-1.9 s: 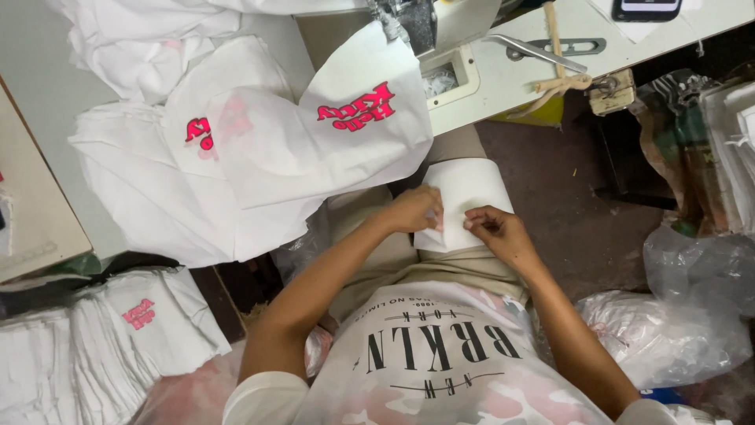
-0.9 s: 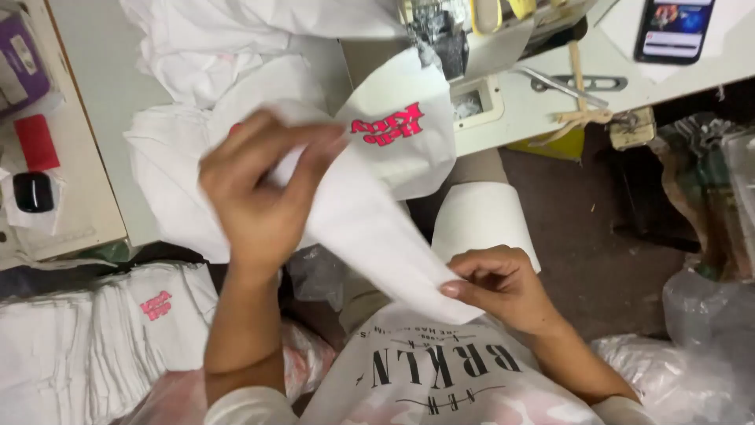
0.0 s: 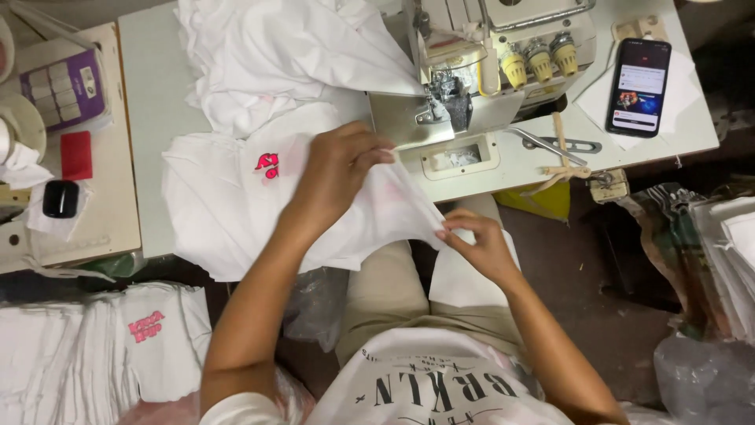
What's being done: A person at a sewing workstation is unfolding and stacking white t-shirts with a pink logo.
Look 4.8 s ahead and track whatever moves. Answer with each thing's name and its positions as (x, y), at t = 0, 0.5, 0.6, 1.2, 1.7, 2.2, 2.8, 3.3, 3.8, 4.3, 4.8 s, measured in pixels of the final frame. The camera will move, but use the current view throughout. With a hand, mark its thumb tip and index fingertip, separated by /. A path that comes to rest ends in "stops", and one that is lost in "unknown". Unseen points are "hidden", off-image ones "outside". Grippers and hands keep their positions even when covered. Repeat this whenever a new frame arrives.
white Hello Kitty fabric panel: (354, 218) (337, 240) (352, 243) (339, 224) (367, 176) (375, 156) (396, 131) (356, 124) (359, 87) (357, 83) hidden
plain white fabric panel: (389, 207) (390, 269) (406, 254) (407, 232) (405, 203) (428, 151) (419, 141) (412, 136) (410, 96) (386, 83) hidden
left hand: (394, 151)/(394, 151) (293, 183)/(275, 178) (310, 183)/(295, 177) (312, 187)/(310, 183) (397, 77)/(400, 77) (439, 133)/(436, 110) (394, 102)/(376, 78) (415, 144)/(405, 111) (411, 74)/(393, 42) (347, 77)/(323, 67) (262, 120)/(259, 126)
right hand: (439, 237)/(438, 229) (502, 252)/(503, 243) (514, 244)/(515, 240) (507, 251)/(514, 247) (465, 211)/(472, 202) (454, 166)/(455, 165) (443, 148)/(444, 153) (443, 197)/(444, 199) (444, 133)/(442, 148) (462, 157)/(461, 178) (437, 231)/(432, 226)

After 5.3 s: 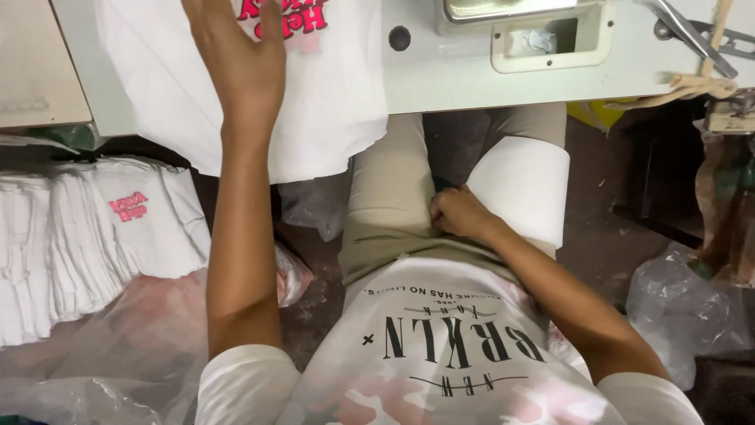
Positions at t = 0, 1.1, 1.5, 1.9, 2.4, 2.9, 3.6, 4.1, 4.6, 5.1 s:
white Hello Kitty fabric panel: (289, 77) (289, 77) (289, 77) (198, 80) (209, 102) (396, 79) (417, 64) stops
plain white fabric panel: hidden hidden hidden (514, 190) (514, 190) (514, 190) (514, 190) (522, 189) (533, 192) (573, 187)
right hand: (439, 226)/(437, 226) (561, 165)/(548, 153) (486, 172)/(469, 163) (354, 99)/(354, 43) (397, 126)/(396, 111) (507, 134)/(507, 133) (540, 197)/(538, 186) (514, 216)/(513, 206) (497, 238)/(489, 226) (641, 197)/(646, 187)

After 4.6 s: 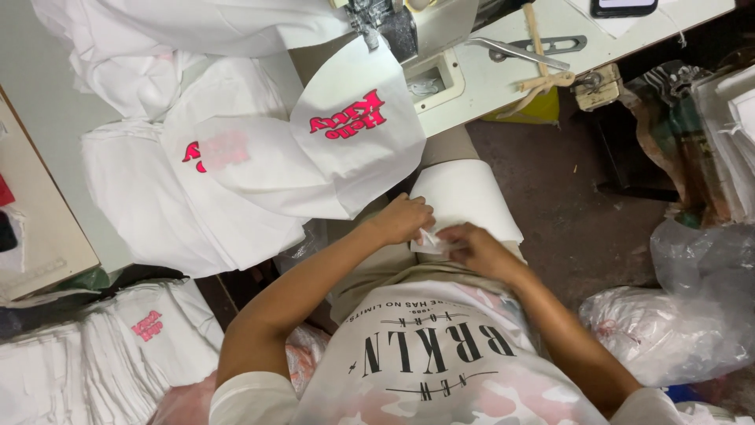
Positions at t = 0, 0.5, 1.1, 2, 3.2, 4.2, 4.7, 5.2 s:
white Hello Kitty fabric panel: (313, 142) (313, 142) (313, 142) (244, 222) (294, 155) (248, 113) (258, 31) (255, 24)
plain white fabric panel: (464, 207) (478, 194) (354, 201) (281, 252) (361, 116) (336, 92) (323, 20) outside
left hand: (420, 239)/(422, 231) (468, 150)/(461, 145) (353, 49)/(339, 44) (103, 194)/(89, 202) (370, 71)/(365, 46) (308, 84)/(276, 38) outside outside
right hand: (448, 256)/(439, 247) (544, 183)/(544, 173) (415, 215)/(414, 204) (424, 233)/(424, 220) (400, 99)/(401, 101) (396, 130)/(398, 132) (388, 66)/(393, 87) (420, 50)/(417, 81)

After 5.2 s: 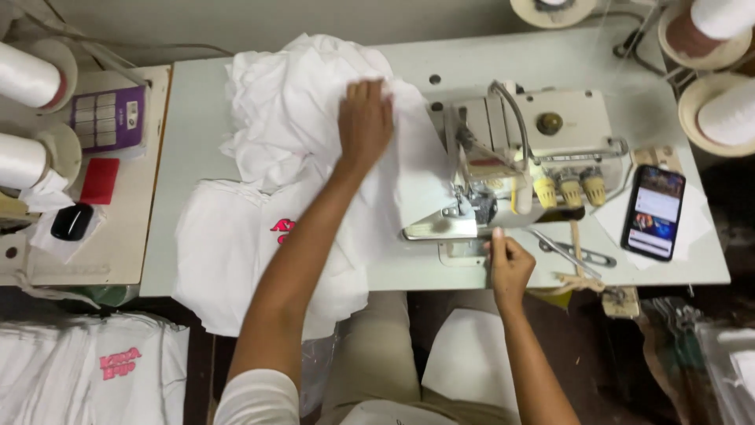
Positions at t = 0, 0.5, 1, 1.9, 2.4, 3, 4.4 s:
white Hello Kitty fabric panel: (383, 171) (366, 150) (351, 172) (375, 118) (376, 151) stops
plain white fabric panel: (419, 165) (412, 165) (422, 171) (405, 152) (409, 171) stops
white Hello Kitty fabric panel: (254, 260) (254, 260) (254, 260) (254, 260) (267, 263) (261, 268) (369, 264)
heap of sewn white fabric: (301, 106) (298, 97) (273, 100) (241, 130) stops
left hand: (393, 99)/(382, 81) (321, 37)/(304, 44) (355, 65)/(340, 38) (332, 110)/(326, 85) (350, 196)/(347, 199) (298, 265)/(305, 264) (443, 371)/(440, 365)
right hand: (496, 232)/(486, 251) (481, 234)/(477, 252) (482, 235)/(479, 255) (485, 238)/(482, 257) (485, 241)/(480, 263) (373, 282)/(379, 283) (521, 343)/(517, 337)

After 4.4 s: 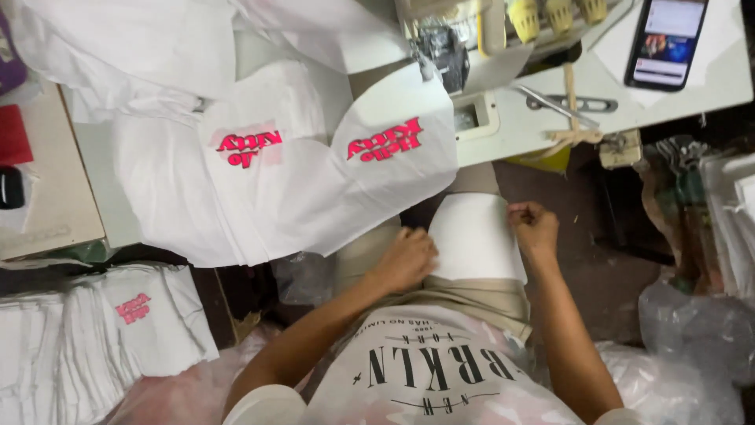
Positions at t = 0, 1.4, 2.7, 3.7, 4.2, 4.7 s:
white Hello Kitty fabric panel: (336, 165) (336, 165) (336, 188) (325, 230) (351, 218) (364, 182)
plain white fabric panel: (475, 236) (461, 250) (397, 190) (386, 237) (430, 223) (399, 186)
left hand: (435, 257)/(432, 251) (451, 233)/(455, 238) (427, 82)/(407, 78) (225, 200)/(210, 197) (275, 214)/(276, 209) (383, 56)/(388, 59)
right hand: (514, 214)/(510, 209) (462, 285)/(464, 265) (449, 192)/(449, 183) (518, 289)/(521, 281) (534, 265)/(544, 243) (464, 197)/(472, 180)

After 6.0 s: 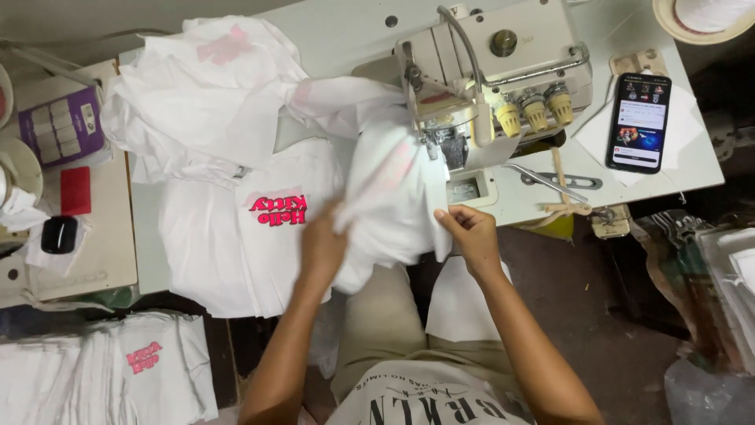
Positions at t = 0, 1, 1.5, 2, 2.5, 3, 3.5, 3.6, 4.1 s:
white Hello Kitty fabric panel: (383, 195) (347, 142) (308, 107) (321, 100) stops
plain white fabric panel: (413, 201) (394, 134) (351, 117) (366, 108) (366, 108) (366, 108) hidden hidden hidden
white Hello Kitty fabric panel: (242, 236) (242, 236) (242, 236) (247, 245) (253, 248) (341, 239) (353, 233) stops
left hand: (353, 223)/(341, 200) (378, 102)/(359, 74) (272, 106)/(273, 91) (309, 180)/(302, 184) (309, 157)/(311, 166) (414, 176)/(413, 145) (440, 343)/(438, 331) (436, 334)/(435, 331) (433, 320)/(439, 317)
right hand: (437, 213)/(438, 213) (438, 179)/(440, 199) (443, 220)/(453, 247) (348, 247)/(354, 240) (349, 266)/(347, 265) (440, 252)/(441, 248) (489, 294)/(486, 290) (487, 302)/(484, 299) (461, 338)/(458, 327)

